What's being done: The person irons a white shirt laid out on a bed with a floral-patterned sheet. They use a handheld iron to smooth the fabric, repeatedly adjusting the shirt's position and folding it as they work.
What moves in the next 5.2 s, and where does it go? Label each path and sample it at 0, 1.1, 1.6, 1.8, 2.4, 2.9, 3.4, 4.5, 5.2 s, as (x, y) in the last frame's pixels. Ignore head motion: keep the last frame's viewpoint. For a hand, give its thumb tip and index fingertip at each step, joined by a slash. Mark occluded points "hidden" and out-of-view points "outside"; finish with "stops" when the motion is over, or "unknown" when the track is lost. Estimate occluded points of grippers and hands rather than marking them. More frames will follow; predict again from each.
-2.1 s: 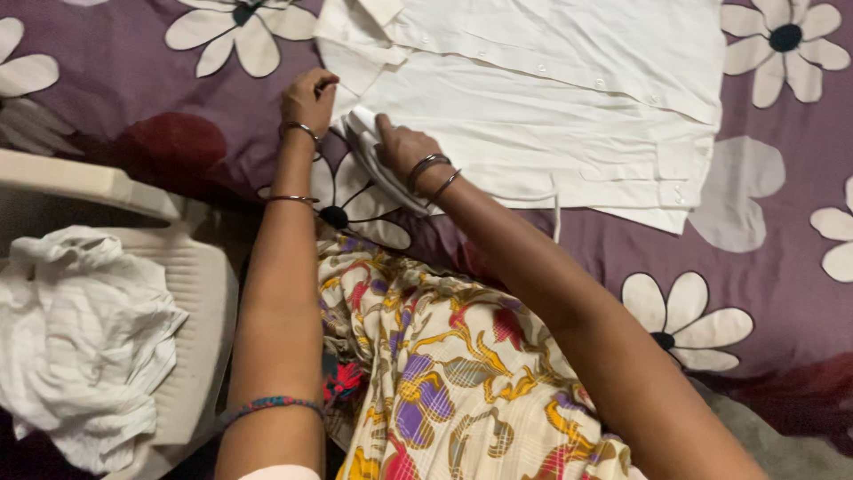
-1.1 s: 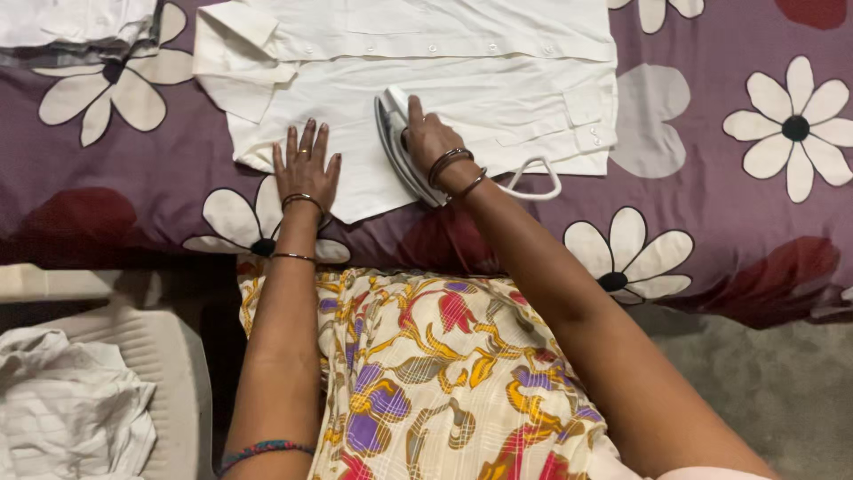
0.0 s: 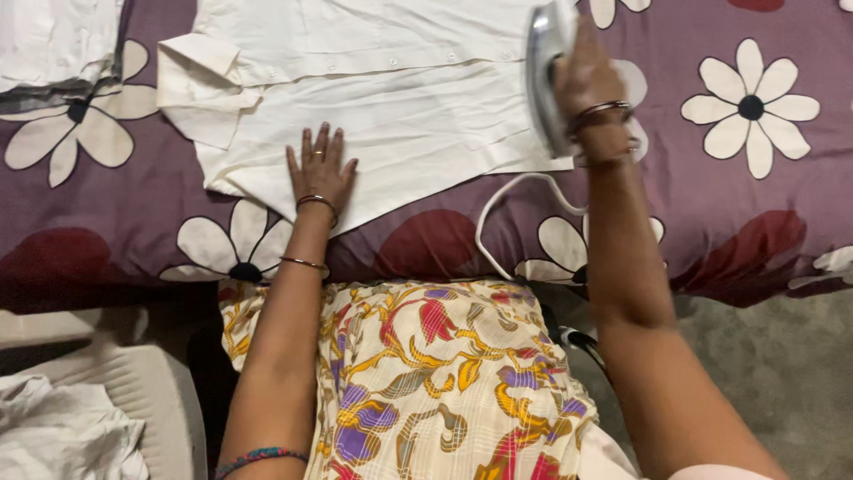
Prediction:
white electric iron: (554, 77) (544, 127) (594, 111) (669, 36) (677, 55) (684, 45) (679, 60) stops
white collared shirt: (380, 83) (380, 83) (380, 83) (380, 83) (380, 83) (380, 83) (380, 83) (380, 83) (362, 73)
left hand: (355, 160)/(338, 128) (395, 170)/(382, 135) (389, 173)/(378, 138) (388, 171)/(376, 134) (390, 166)/(379, 128) (380, 155)/(367, 116) (351, 134)/(334, 92) (262, 54)/(225, 7) (259, 60)/(224, 13)
right hand: (563, 60)/(587, 11) (555, 107)/(570, 72) (613, 88)/(622, 52) (672, 42)/(716, 15) (643, 80)/(663, 71) (656, 81)/(700, 74) (474, 101)/(482, 79) outside outside

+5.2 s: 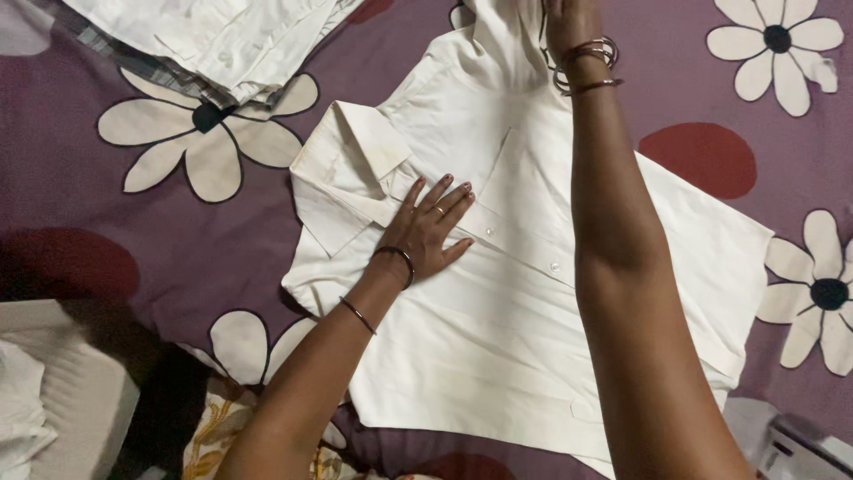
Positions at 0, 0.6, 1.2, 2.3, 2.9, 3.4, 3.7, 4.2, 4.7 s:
white collared shirt: (522, 267) (521, 259) (499, 243) (518, 255) (532, 287) (539, 286) (548, 288) (551, 301) (549, 305)
left hand: (469, 242)/(470, 193) (480, 236)/(484, 192) (485, 235)/(492, 199) (479, 234)/(490, 201) (485, 145)/(488, 141) (487, 175)/(486, 176) (480, 195)/(483, 191) (489, 147)/(492, 149) (516, 148)/(529, 135)
right hand: outside (791, 361)/(777, 327) (719, 304)/(745, 308) (715, 355)/(718, 354) (758, 338)/(746, 330) (742, 326)/(742, 307) (750, 338)/(750, 323) (688, 313)/(709, 297) (704, 326)/(736, 313)

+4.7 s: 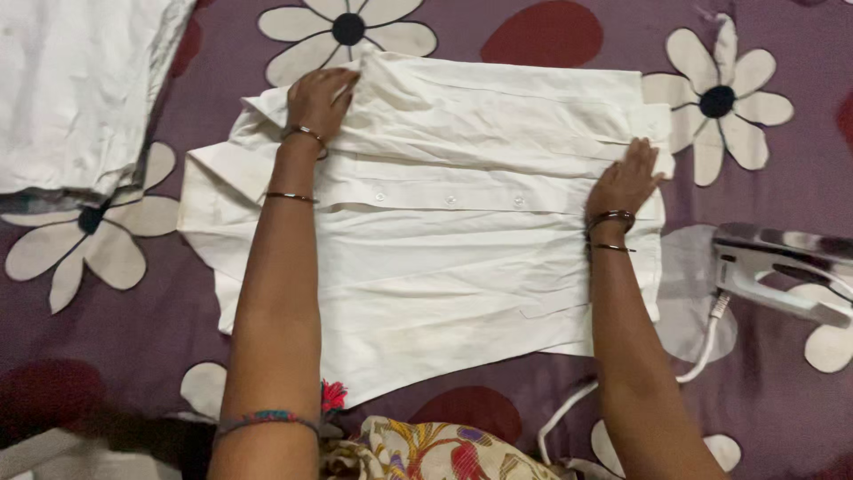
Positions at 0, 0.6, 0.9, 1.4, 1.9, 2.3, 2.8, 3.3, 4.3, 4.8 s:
left hand: (350, 93)/(355, 75) (368, 68)/(369, 54) (356, 34)/(351, 8) (366, 115)/(354, 78) (368, 122)/(369, 85) (362, 118)/(351, 79) (341, 100)/(310, 64) (336, 90)/(306, 64) (394, 60)/(378, 19) (382, 99)/(373, 54)
right hand: (616, 162)/(638, 134) (612, 165)/(627, 141) (612, 161)/(626, 135) (634, 155)/(649, 131) (612, 106)/(628, 80) (595, 72)/(610, 44) (360, 169)/(360, 131) (364, 179)/(365, 142) (407, 172)/(411, 136) (396, 188)/(399, 154)

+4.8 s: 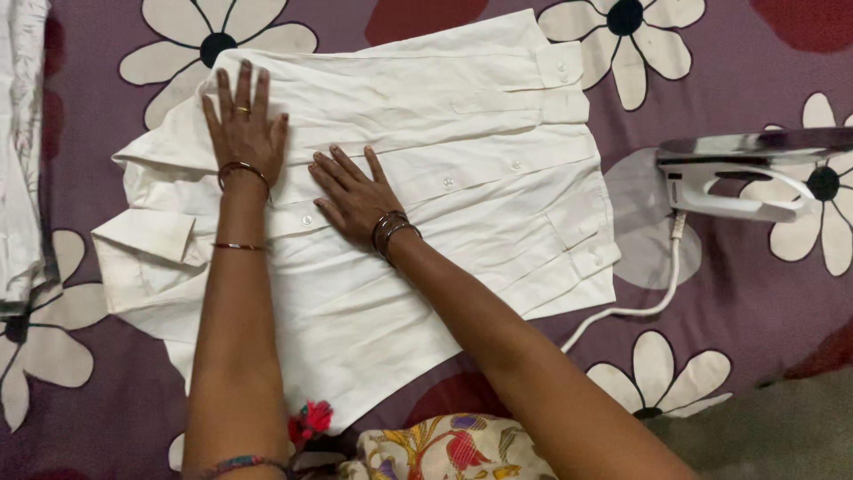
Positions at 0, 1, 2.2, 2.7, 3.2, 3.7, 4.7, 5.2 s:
white electric iron: (741, 176) (741, 176) (598, 98) (584, 124) (531, 106) (500, 109) (400, 123) (383, 128)
left hand: (283, 117)/(259, 72) (342, 194)/(320, 157) (343, 178)/(325, 146) (343, 176)/(326, 145) (337, 177)/(318, 142) (334, 174)/(315, 142) (330, 172)/(308, 139) (327, 175)/(301, 142)
right hand: (320, 205)/(315, 169) (683, 237)/(746, 228) (609, 64)/(633, 47) (597, 81)/(620, 55) (538, 67)/(558, 43) (507, 64)/(522, 44) (404, 88)/(412, 58) (379, 89)/(391, 54)

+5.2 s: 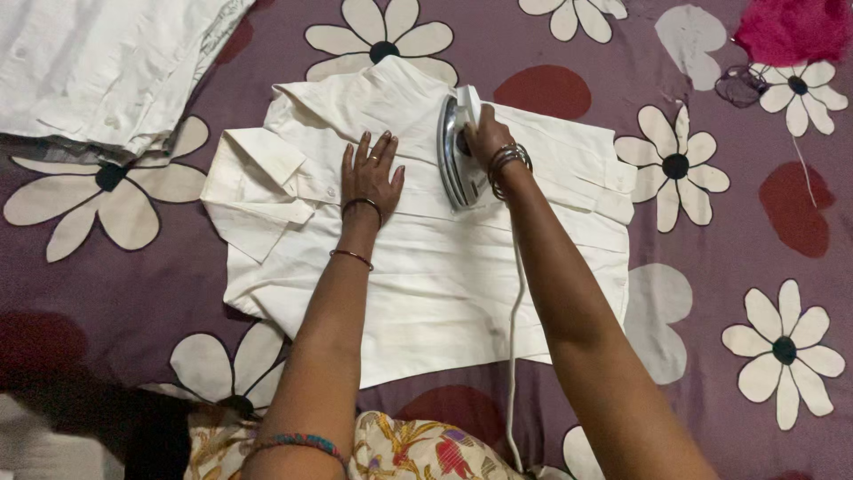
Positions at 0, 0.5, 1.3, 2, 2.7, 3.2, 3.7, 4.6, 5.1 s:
white electric iron: (462, 149) (451, 135) (427, 115) (417, 104) (393, 108) (397, 123) (352, 111) (325, 132) (348, 131)
left hand: (400, 167)/(392, 134) (399, 170)/(386, 135) (394, 161)/(373, 128) (390, 158)/(371, 127) (342, 120)/(345, 101) (286, 97)/(279, 73) (326, 170)/(311, 139) (340, 217)/(321, 182) (340, 223)/(323, 186)
right hand: (467, 123)/(484, 105) (455, 111)/(468, 98) (428, 86)/(439, 73) (412, 78)/(423, 66) (391, 87)/(403, 69) (393, 94)/(405, 76) (345, 83)/(356, 67) (315, 105)/(322, 82) (348, 104)/(357, 90)

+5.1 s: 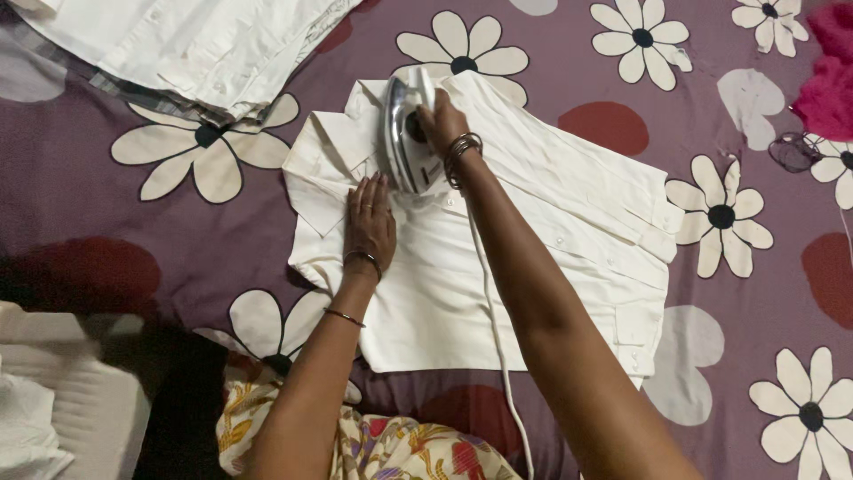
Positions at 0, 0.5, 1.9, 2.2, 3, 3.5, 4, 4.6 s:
white electric iron: (412, 133) (462, 126) (525, 169) (543, 172) (578, 204) (650, 285) (784, 461) (645, 267)
left hand: (387, 215)/(382, 177) (392, 214)/(384, 178) (481, 177)/(485, 149) (482, 177)/(486, 148) (482, 181)/(487, 154) (484, 183)/(488, 157) (492, 196)/(494, 168) (480, 211)/(485, 184)
right hand: (419, 109)/(430, 98) (466, 96)/(483, 91) (537, 141)/(553, 131) (555, 150)/(569, 142) (591, 186)/(604, 176) (674, 284)/(694, 273) outside (670, 259)/(676, 255)

